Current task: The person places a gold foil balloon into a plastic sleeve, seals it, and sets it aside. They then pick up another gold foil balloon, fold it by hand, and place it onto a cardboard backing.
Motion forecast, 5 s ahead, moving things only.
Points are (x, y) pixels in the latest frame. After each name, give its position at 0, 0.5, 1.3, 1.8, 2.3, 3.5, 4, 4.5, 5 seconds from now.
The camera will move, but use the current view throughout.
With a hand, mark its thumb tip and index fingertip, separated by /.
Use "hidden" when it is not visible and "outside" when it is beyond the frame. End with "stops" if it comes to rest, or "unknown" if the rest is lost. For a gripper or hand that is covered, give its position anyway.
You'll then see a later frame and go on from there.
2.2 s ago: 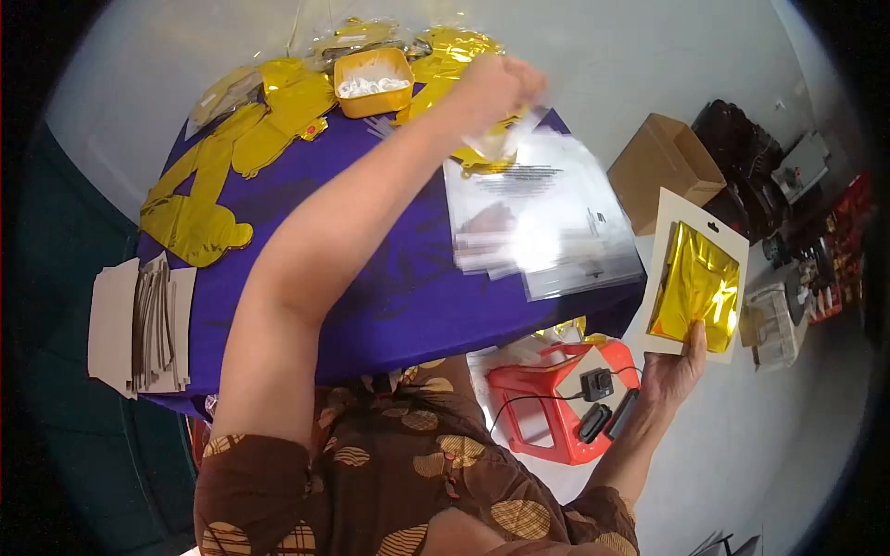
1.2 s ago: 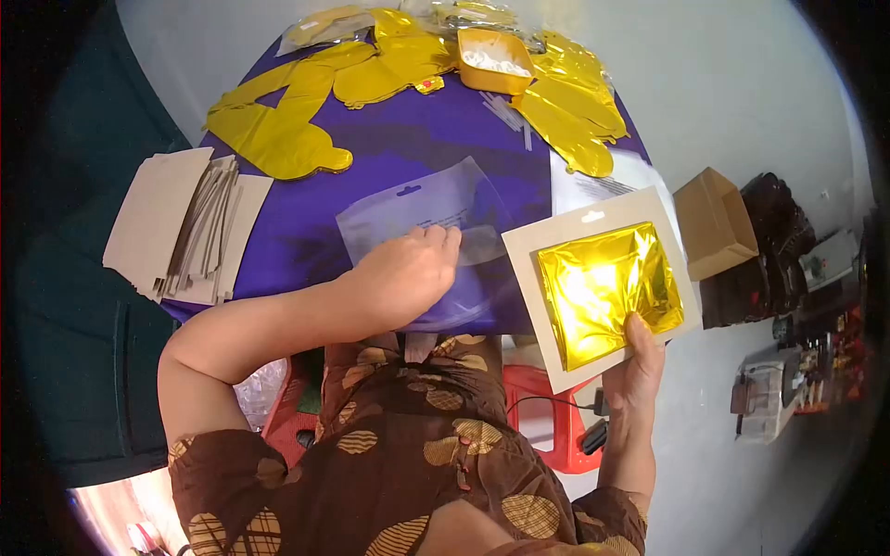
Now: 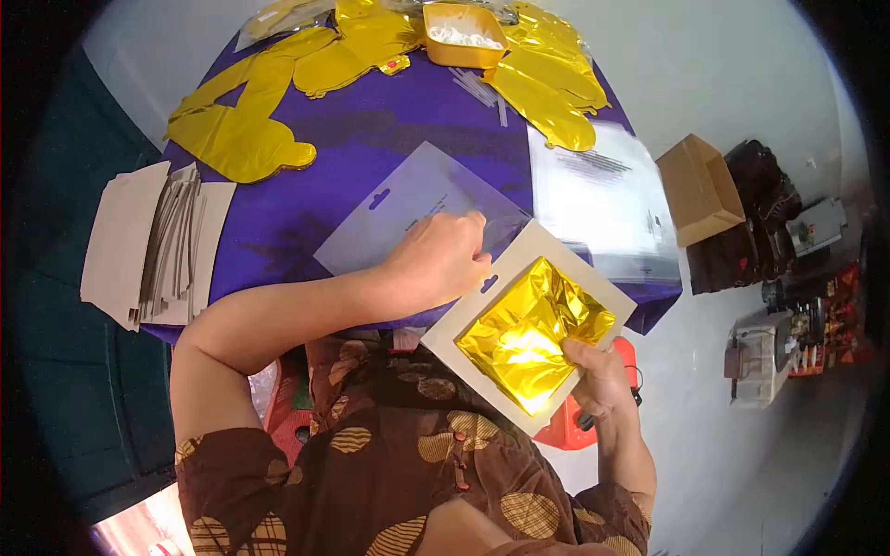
folded gold foil balloon on cardboard backing: (530, 328) (512, 326) (476, 308) (426, 315) (414, 390) (421, 383) (417, 241) (411, 230) (413, 228)
clear plastic sleeve: (427, 229) (423, 240) (423, 240) (389, 223) (406, 320) (422, 367) (417, 234) (412, 224) (413, 219)
left hand: (482, 257)/(464, 250) (479, 275)/(464, 267) (432, 327)/(434, 316) (353, 330)/(360, 298) (359, 381)/(369, 358) (371, 433)/(377, 436) (355, 292)/(379, 289) (334, 253)/(312, 243) (397, 314)/(402, 295)
right hand: (566, 342)/(561, 308) (549, 344)/(543, 306) (502, 342)/(506, 303) (461, 362)/(437, 329) (490, 427)/(483, 416) (479, 434)/(461, 422) (491, 352)/(453, 346) (495, 325)/(486, 309) (481, 370)/(468, 371)

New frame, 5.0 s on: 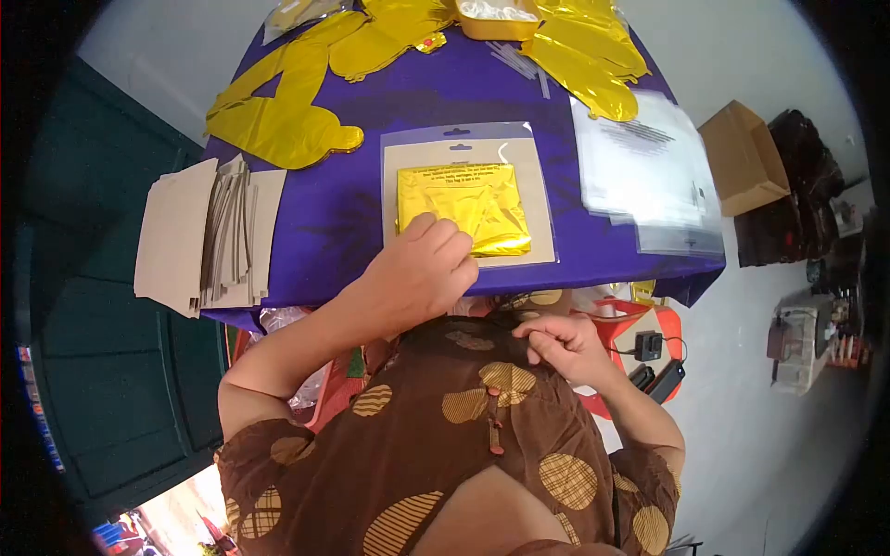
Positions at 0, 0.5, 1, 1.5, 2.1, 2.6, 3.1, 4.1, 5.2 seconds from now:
folded gold foil balloon on cardboard backing: (464, 203) (468, 205) (467, 205) (458, 217) (489, 237) (485, 234) (485, 231) (480, 222) (468, 189)
clear plastic sleeve: (464, 195) (468, 197) (467, 198) (459, 211) (489, 227) (485, 225) (485, 224) (482, 225) (470, 197)
left hand: (452, 285)/(456, 267) (466, 272)/(478, 234) (423, 181)/(405, 135) (434, 163)/(419, 142) (492, 308)/(508, 244) (497, 307)/(511, 243) (499, 297)/(514, 236) (500, 285)/(507, 225) (371, 232)/(353, 192)
right hand: (531, 338)/(519, 339) (509, 346)/(493, 346) (578, 286)/(567, 260) (551, 266)/(544, 274) (592, 279)/(567, 296) (519, 304)/(497, 323) (515, 300)/(497, 324) (504, 304)/(484, 321) (553, 127)/(550, 135)

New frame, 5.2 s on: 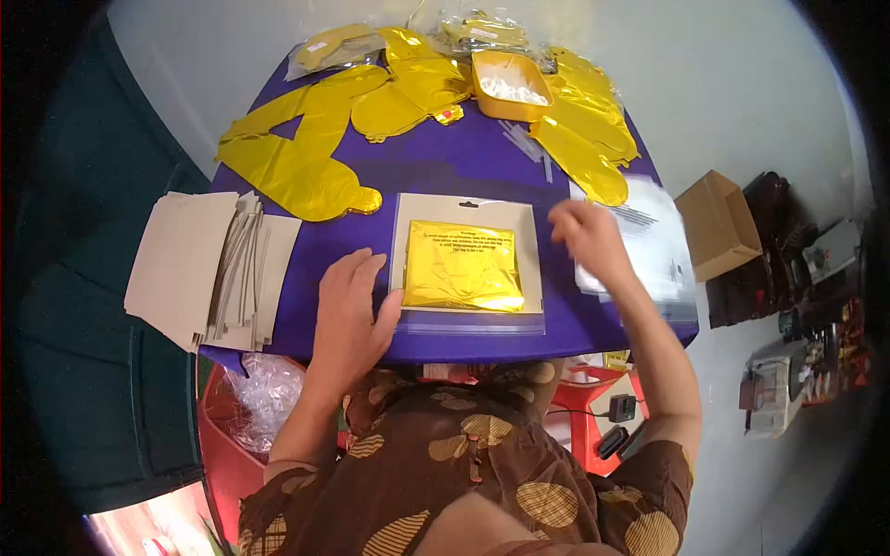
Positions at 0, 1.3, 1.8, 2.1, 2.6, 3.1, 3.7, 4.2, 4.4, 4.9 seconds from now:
folded gold foil balloon on cardboard backing: (464, 259) (464, 259) (464, 259) (464, 259) (464, 259) (464, 259) (464, 259) (464, 259) (467, 260) (535, 204)
clear plastic sleeve: (466, 264) (466, 264) (466, 264) (466, 264) (466, 264) (466, 264) (466, 264) (466, 264) (471, 267) (541, 197)
thin clear plastic straw: hidden (578, 321) (559, 314) (557, 309) (547, 277) hidden hidden hidden hidden hidden
left hand: (391, 297)/(379, 258) (520, 311)/(540, 252) (517, 305)/(538, 252) (512, 306)/(536, 254) (514, 308)/(533, 260) (515, 311)/(534, 269) (519, 311)/(533, 271) (540, 289)/(555, 274) (540, 284)/(551, 270) (623, 164)/(616, 148)
right hand: (560, 214)/(554, 221) (597, 347)/(599, 339) (571, 341)/(579, 336) (569, 336)/(578, 336) (558, 298)/(571, 309) (548, 339)/(559, 313) (549, 338)/(556, 307) (567, 362)/(568, 342) (577, 360)/(576, 343) (656, 326)/(658, 313)

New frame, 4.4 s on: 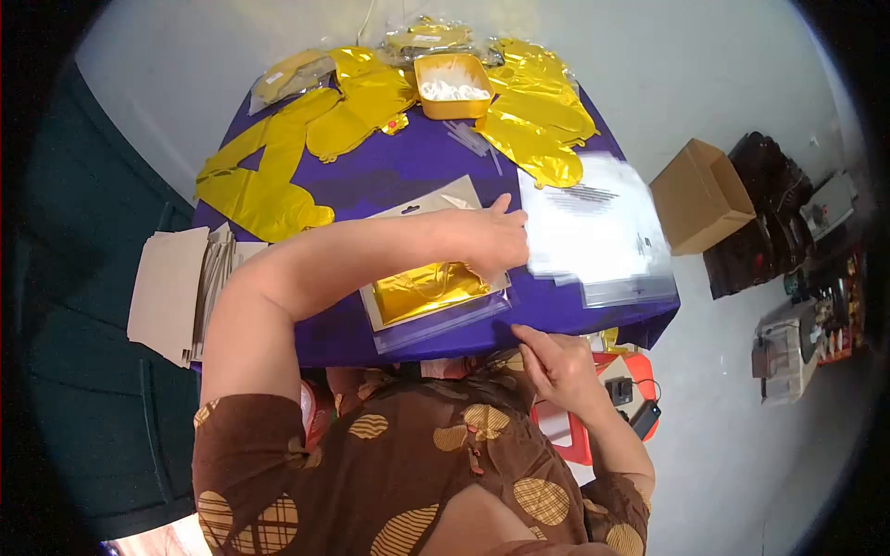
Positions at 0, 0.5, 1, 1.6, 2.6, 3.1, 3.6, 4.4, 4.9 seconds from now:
folded gold foil balloon on cardboard backing: (427, 260) (467, 198) (431, 291) (416, 301) (417, 326) (414, 336) (402, 331) (518, 237) (658, 211)
clear plastic sleeve: (430, 267) (467, 190) (434, 283) (419, 294) (415, 317) (414, 336) (402, 331) (515, 237) (658, 211)
thin adhesive backing strip: hidden hidden hidden (449, 217) (447, 238) (495, 272) (540, 305) hidden hidden
left hand: (488, 275)/(499, 260) (512, 142)/(509, 128) (441, 221)/(464, 188) (430, 248)/(446, 206) (342, 273)/(352, 253) (324, 277)/(333, 274) (320, 277)/(310, 239) (325, 240)/(346, 220) (356, 277)/(371, 274)
right hand: (526, 346)/(521, 329) (593, 304)/(587, 290) (462, 184)/(462, 169) (465, 195)/(467, 191) (493, 268)/(458, 247) (497, 275)/(490, 282) (570, 257)/(562, 280) (612, 244)/(603, 253) (685, 175)/(675, 186)

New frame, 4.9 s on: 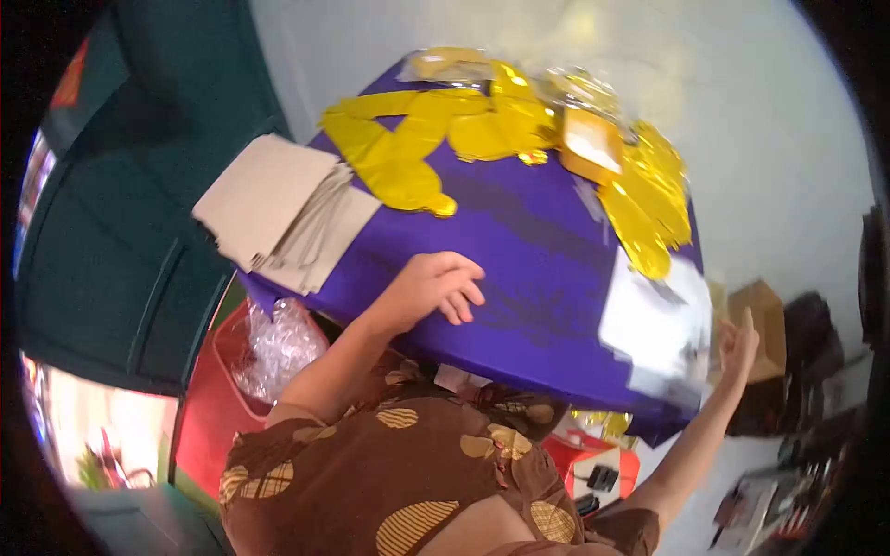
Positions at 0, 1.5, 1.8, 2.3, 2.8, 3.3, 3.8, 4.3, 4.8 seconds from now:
gold foil number 4 balloon: (399, 146) (399, 146) (394, 139) (399, 138) (401, 126) (390, 111) (407, 70) (480, 45) (494, 229)
left hand: (468, 274)/(477, 278) (226, 328)/(216, 321) (245, 326)/(241, 340) (365, 233)/(370, 214) (389, 194)/(390, 194) (401, 163)/(397, 157) (396, 116)/(377, 104) (391, 119)/(387, 112) (415, 104)/(415, 99)
right hand: (747, 309)/(735, 315) (389, 206)/(389, 189) (397, 205)/(397, 199) (404, 191)/(415, 190) (408, 161)/(416, 176) (418, 106)/(419, 106) (463, 43)/(462, 40) (585, 7)/(583, 2) (431, 348)/(432, 324)

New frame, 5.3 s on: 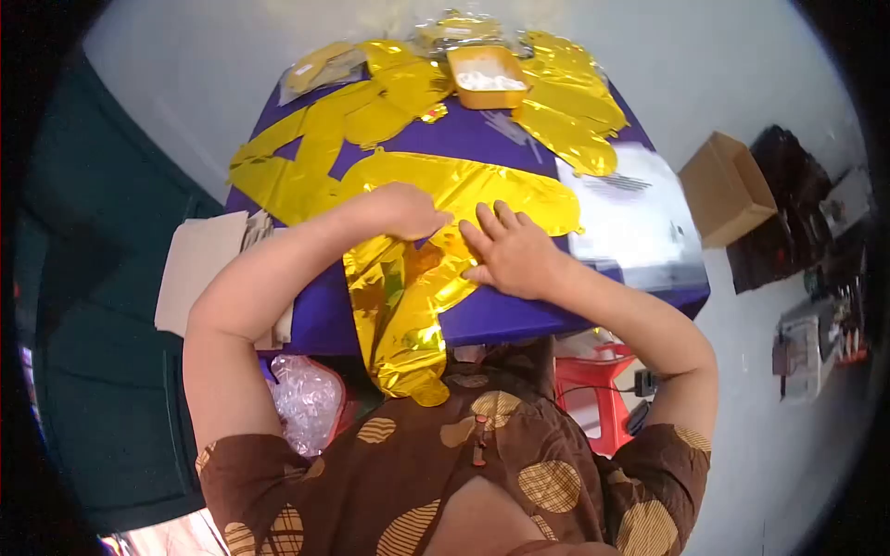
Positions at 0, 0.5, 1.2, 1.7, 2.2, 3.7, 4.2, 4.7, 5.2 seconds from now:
gold foil number 4 balloon: (431, 243) (448, 220) (464, 214) stops
bunch of clear plastic sleeves: (640, 215) (640, 215) (645, 215) (655, 217) (646, 200) stops
left hand: (448, 219)/(414, 209) (474, 183)/(456, 149) (672, 285)/(665, 235) (674, 287)/(667, 224) (657, 234)/(649, 213) (653, 228)/(648, 214) (652, 225)/(646, 206) (653, 225)/(648, 212) (657, 228)/(651, 211)
right hand: (471, 271)/(470, 221) (682, 211)/(675, 210) (703, 229)/(705, 243) (701, 214)/(702, 225) (688, 180)/(680, 189) (690, 189)/(676, 199) (699, 247)/(701, 260) (698, 275)/(706, 242) (700, 219)/(691, 220)

